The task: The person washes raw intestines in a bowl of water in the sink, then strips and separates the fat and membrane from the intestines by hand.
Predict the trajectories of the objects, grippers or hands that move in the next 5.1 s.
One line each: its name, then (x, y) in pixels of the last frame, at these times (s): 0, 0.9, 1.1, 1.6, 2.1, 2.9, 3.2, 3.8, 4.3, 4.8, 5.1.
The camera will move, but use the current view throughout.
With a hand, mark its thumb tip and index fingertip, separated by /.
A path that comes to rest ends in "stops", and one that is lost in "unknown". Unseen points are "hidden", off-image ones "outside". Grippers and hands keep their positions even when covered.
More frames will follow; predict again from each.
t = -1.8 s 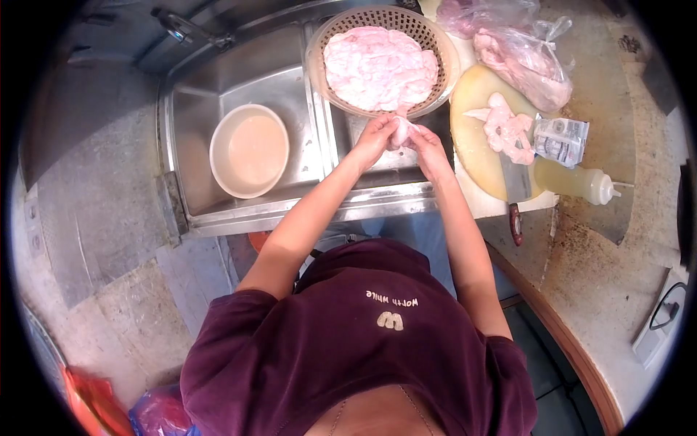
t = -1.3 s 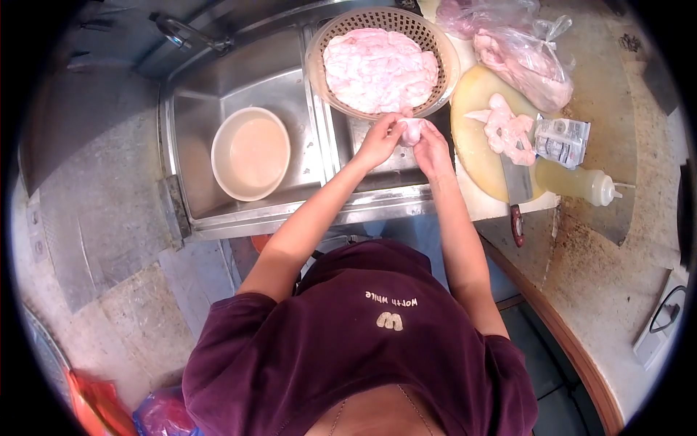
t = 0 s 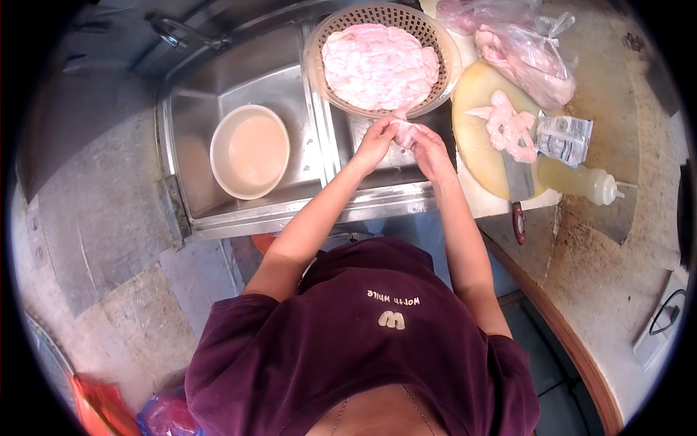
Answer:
left hand: (396, 124)/(404, 123) (398, 132)/(403, 129) (400, 124)/(409, 125) (397, 129)/(405, 130) (402, 133)/(410, 136) (405, 133)/(412, 133) (406, 149)/(409, 148) (401, 147)/(406, 143) (411, 125)/(418, 127) (406, 137)/(410, 135) (395, 124)/(404, 122)

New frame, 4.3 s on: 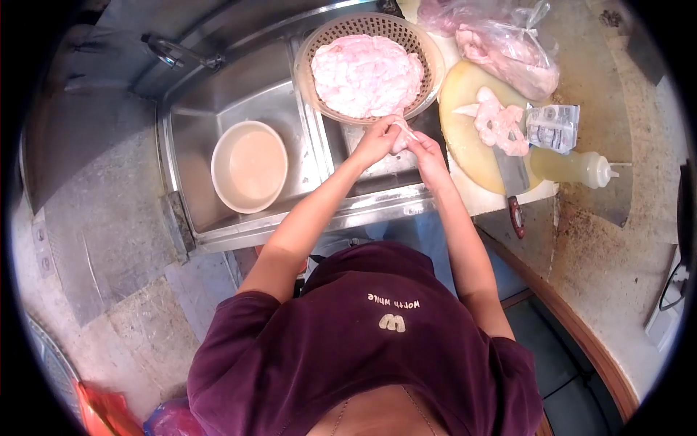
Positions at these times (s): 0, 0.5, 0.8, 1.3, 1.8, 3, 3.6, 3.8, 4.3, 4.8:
long pink raw intestine strand: (402, 134) (401, 139) (391, 135) (394, 138) (398, 130) (389, 135) (396, 142) (391, 134) (388, 134) (384, 137)
left hand: (399, 128)/(406, 129) (395, 140)/(400, 139) (384, 129)/(393, 126) (389, 136)/(397, 138) (395, 123)/(403, 122) (379, 134)/(385, 132) (390, 138)/(401, 135) (382, 131)/(390, 126) (378, 133)/(384, 130) (373, 136)/(380, 137)
right hand: (408, 138)/(400, 139) (413, 134)/(407, 132) (397, 134)/(391, 139) (408, 135)/(399, 134) (404, 134)/(394, 134) (404, 131)/(398, 129) (407, 135)/(400, 134) (403, 127)/(397, 126) (399, 130)/(392, 130) (393, 136)/(385, 135)

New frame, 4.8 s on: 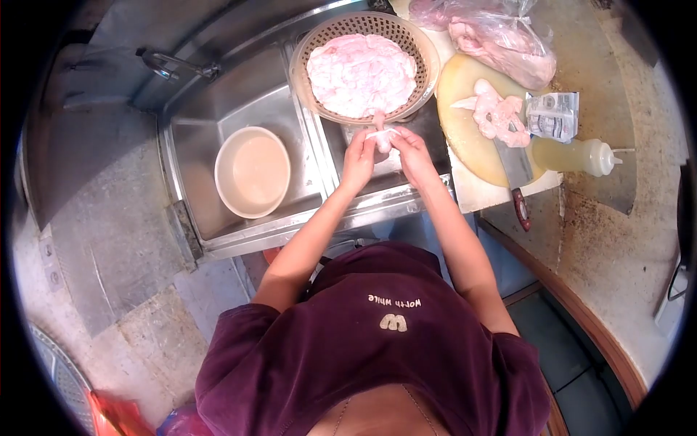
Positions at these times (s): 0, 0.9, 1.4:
long pink raw intestine strand: (382, 136) (384, 73) outside
left hand: (371, 136)/(378, 136) (372, 29)/(383, 17) unknown
right hand: (391, 135)/(383, 133) (415, 10)/(391, 10) unknown

